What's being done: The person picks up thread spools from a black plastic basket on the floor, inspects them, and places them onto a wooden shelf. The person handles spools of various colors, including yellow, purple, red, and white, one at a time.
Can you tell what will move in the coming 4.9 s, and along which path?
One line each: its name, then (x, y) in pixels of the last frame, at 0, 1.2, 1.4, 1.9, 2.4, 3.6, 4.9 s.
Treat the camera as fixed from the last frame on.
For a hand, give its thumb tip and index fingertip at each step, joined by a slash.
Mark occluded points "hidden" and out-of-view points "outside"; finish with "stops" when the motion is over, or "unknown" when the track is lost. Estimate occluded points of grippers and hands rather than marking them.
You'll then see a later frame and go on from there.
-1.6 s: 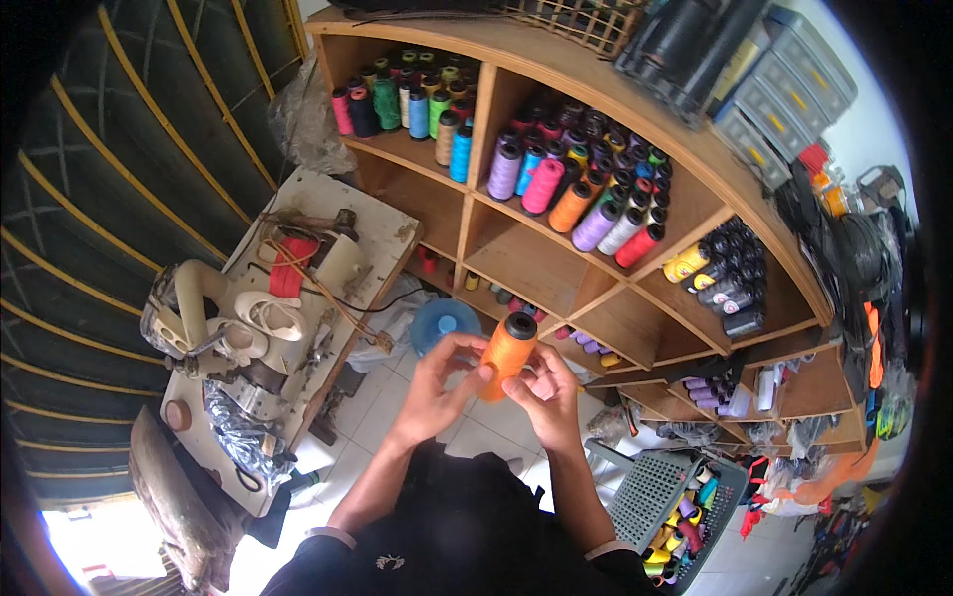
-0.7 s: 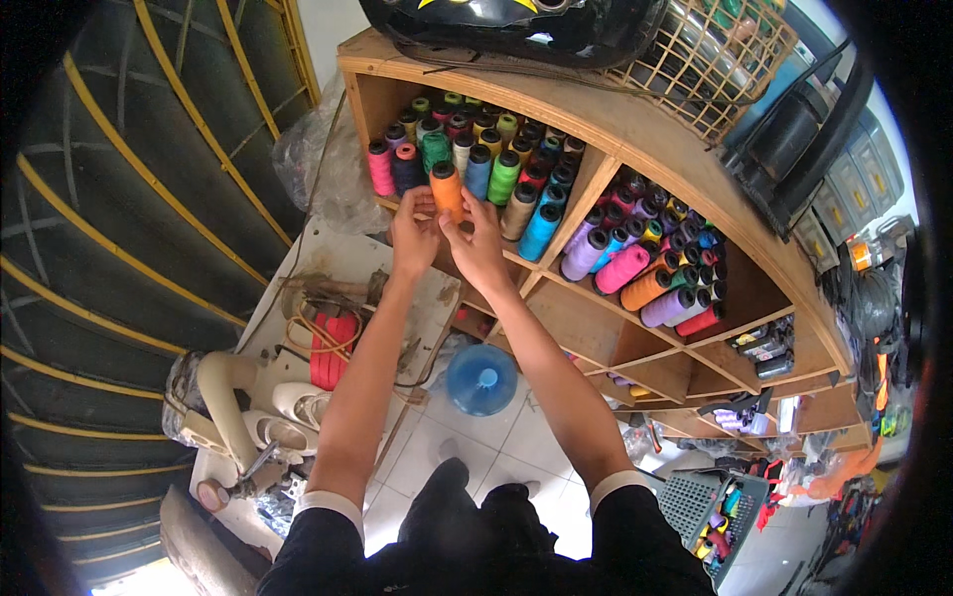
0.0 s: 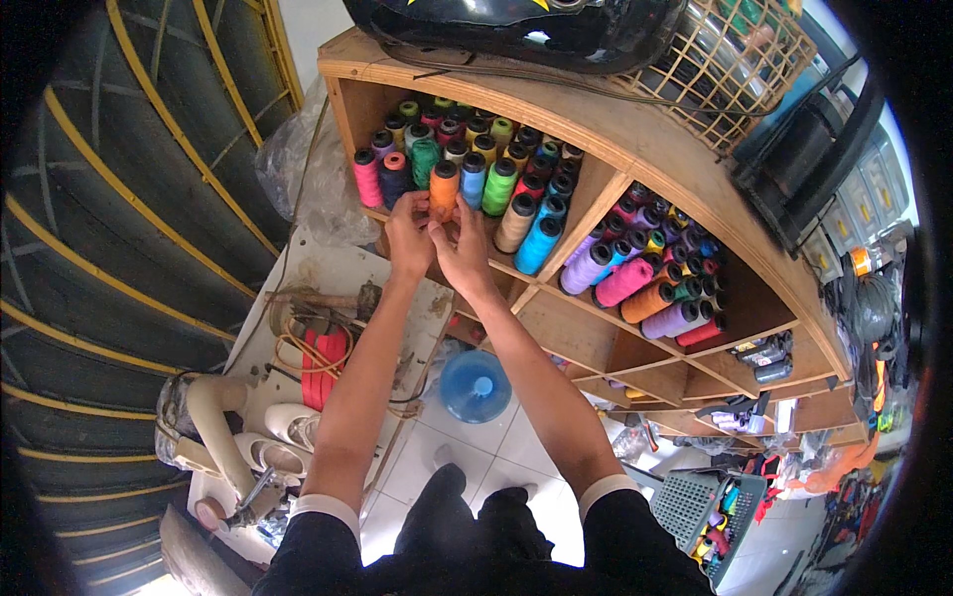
yellow thread spool with blue core: hidden hidden hidden (701, 513) (701, 513) (690, 506) (757, 556)
left hand: (441, 209)/(430, 198) (473, 427)/(468, 435) (431, 464)/(425, 470) (466, 442)/(460, 446) (580, 506)/(573, 504) (519, 513)/(512, 515) (756, 555)/(757, 538)
right hand: (434, 227)/(462, 193) (485, 461)/(487, 457) (522, 529)/(524, 531) (574, 563)/(570, 564) (673, 558)/(672, 561) (685, 500)/(682, 502) (751, 571)/(759, 559)

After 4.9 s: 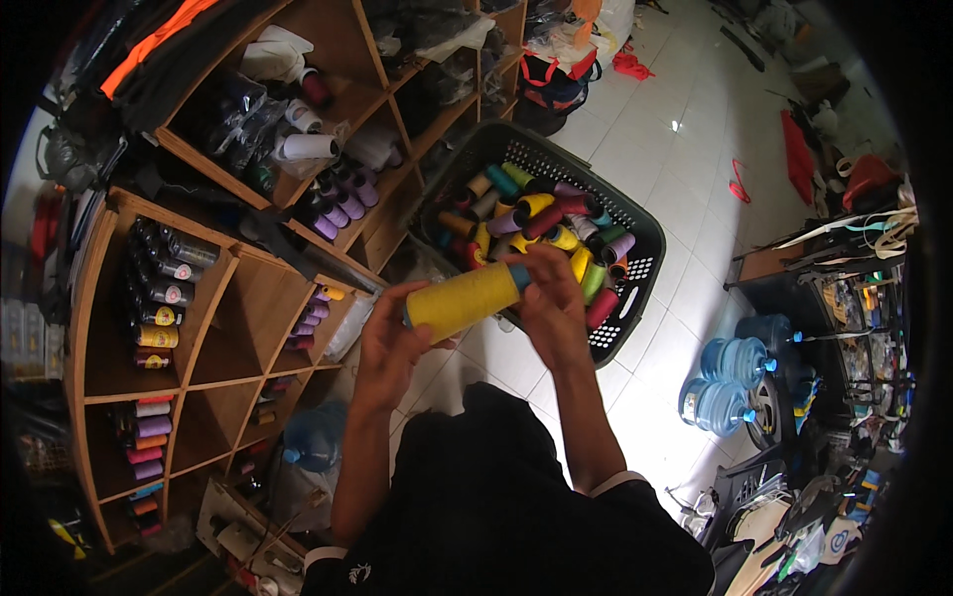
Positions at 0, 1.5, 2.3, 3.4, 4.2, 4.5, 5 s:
yellow thread spool with blue core: (465, 299) (388, 308) (370, 304) (339, 323) (321, 337) (305, 348) (320, 340)
left hand: (432, 327)/(428, 284) (409, 364)/(360, 352) (368, 347)/(364, 302) (320, 358)/(362, 307) (292, 359)/(334, 306) (280, 364)/(311, 321) (293, 352)/(323, 322)
right hand: (519, 301)/(521, 253) (494, 291)/(497, 259) (410, 374)/(429, 306) (417, 351)/(418, 344) (413, 332)/(408, 325) (484, 242)/(487, 239) (454, 319)/(452, 284)

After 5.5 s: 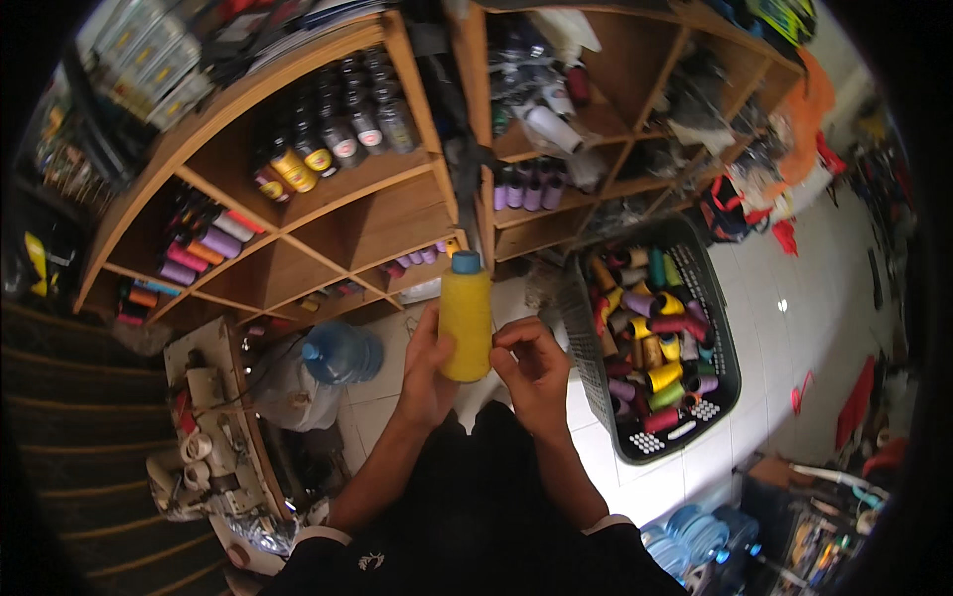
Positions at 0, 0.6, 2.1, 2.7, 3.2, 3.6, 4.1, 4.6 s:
yellow thread spool with blue core: (465, 319) (258, 372) (151, 287) (151, 288) (151, 288) (151, 288) hidden hidden
left hand: (438, 329)/(460, 299) (289, 391)/(270, 365) (166, 294)/(161, 290) (179, 333)/(184, 336) (275, 384)/(286, 381) (78, 422)/(70, 369) (114, 556)/(52, 479) outside
right hand: (491, 356)/(497, 336) (297, 383)/(288, 354) (162, 322)/(165, 284) (178, 334)/(180, 327) (287, 395)/(286, 380) (407, 408)/(422, 407) (483, 458)/(486, 461) (502, 472)/(501, 478)

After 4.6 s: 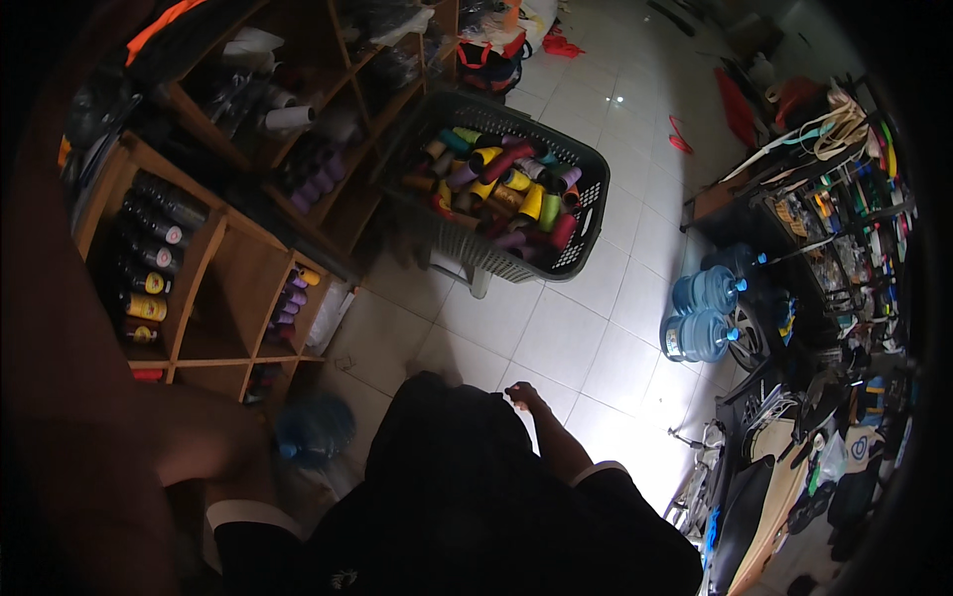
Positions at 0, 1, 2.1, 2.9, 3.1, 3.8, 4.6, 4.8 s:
left hand: (120, 517)/(22, 240) (329, 369)/(327, 371) (401, 428)/(401, 438) (401, 433)/(403, 439) (407, 434)/(406, 439) (406, 431)/(405, 439) (404, 420)/(402, 426) (406, 420)/(408, 429)
right hand: (503, 391)/(508, 396) (473, 224)/(478, 219) (489, 228)/(488, 222) (478, 204)/(477, 211) (493, 219)/(492, 220) (481, 223)/(476, 216) (511, 216)/(514, 231) (506, 212)/(511, 217)

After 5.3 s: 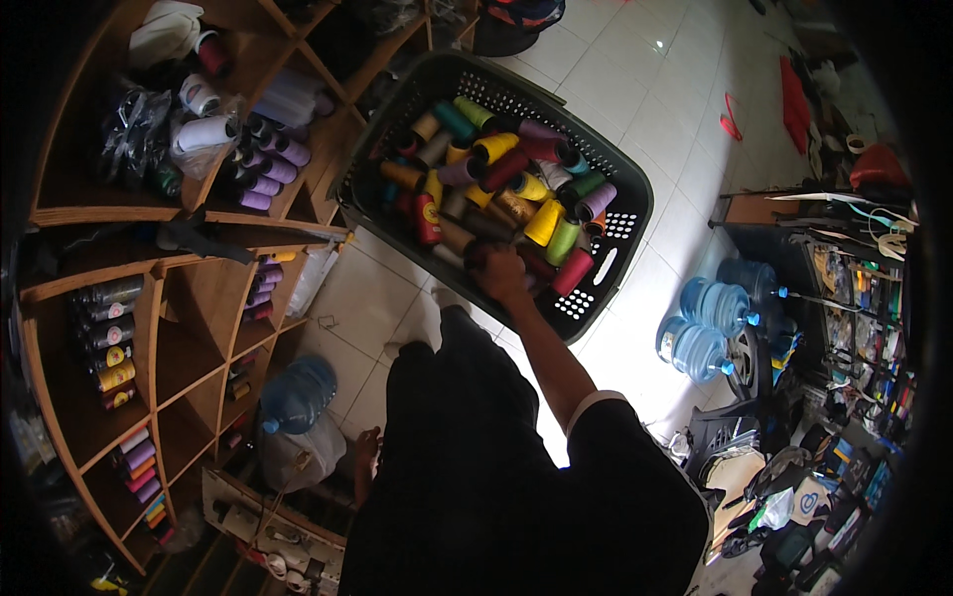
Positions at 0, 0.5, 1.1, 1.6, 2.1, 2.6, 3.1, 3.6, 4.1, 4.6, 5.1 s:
maroon thread spool: (481, 253) (485, 251) (405, 201) (394, 204) (309, 261) (273, 298) (254, 324) (244, 345) (261, 356) (264, 360) (252, 369)
left hand: (381, 427)/(380, 431) (380, 432)/(379, 431) (378, 435)/(380, 435) (313, 332)/(317, 311) (287, 302)/(291, 238) (285, 329)/(252, 270) (254, 358)/(236, 289) (224, 385)/(226, 306) (197, 396)/(236, 331) (216, 401)/(236, 333) (201, 439)/(236, 317)
right hand: (475, 269)/(484, 253) (502, 243)/(505, 233) (431, 218)/(430, 203) (418, 250)/(393, 231) (404, 304)/(395, 270) (338, 338)/(326, 318) (317, 360)/(304, 337) (317, 373)/(311, 347) (295, 396)/(294, 385) (284, 348)/(282, 334) (262, 388)/(212, 362)

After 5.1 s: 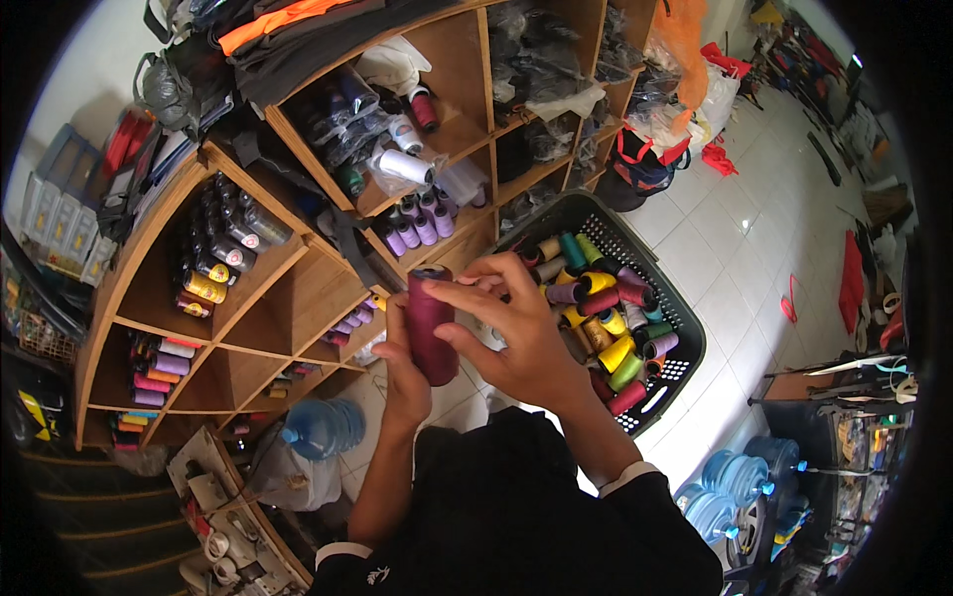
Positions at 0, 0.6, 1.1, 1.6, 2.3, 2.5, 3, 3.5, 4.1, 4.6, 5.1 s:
maroon thread spool: (432, 325) (422, 313) (430, 311) (410, 315) (397, 313) (379, 310) (395, 306) (401, 311) (397, 307) (390, 316) (379, 311)
left hand: (365, 344)/(424, 292) (422, 352)/(398, 276) (440, 349)/(385, 274) (379, 303)/(422, 291) (359, 304)/(413, 285) (346, 303)/(396, 284) (367, 296)/(412, 281) (365, 297)/(419, 292) (369, 316)/(394, 285) (357, 327)/(379, 292) (339, 316)/(378, 284)
right hand: (452, 331)/(440, 292) (454, 325)/(453, 297) (440, 326)/(438, 306) (510, 276)/(506, 282) (529, 323)/(521, 323) (555, 304)/(542, 303) (555, 312)/(546, 314) (548, 308)/(541, 313) (426, 348)/(434, 325) (453, 325)/(461, 322) (434, 359)/(434, 317)

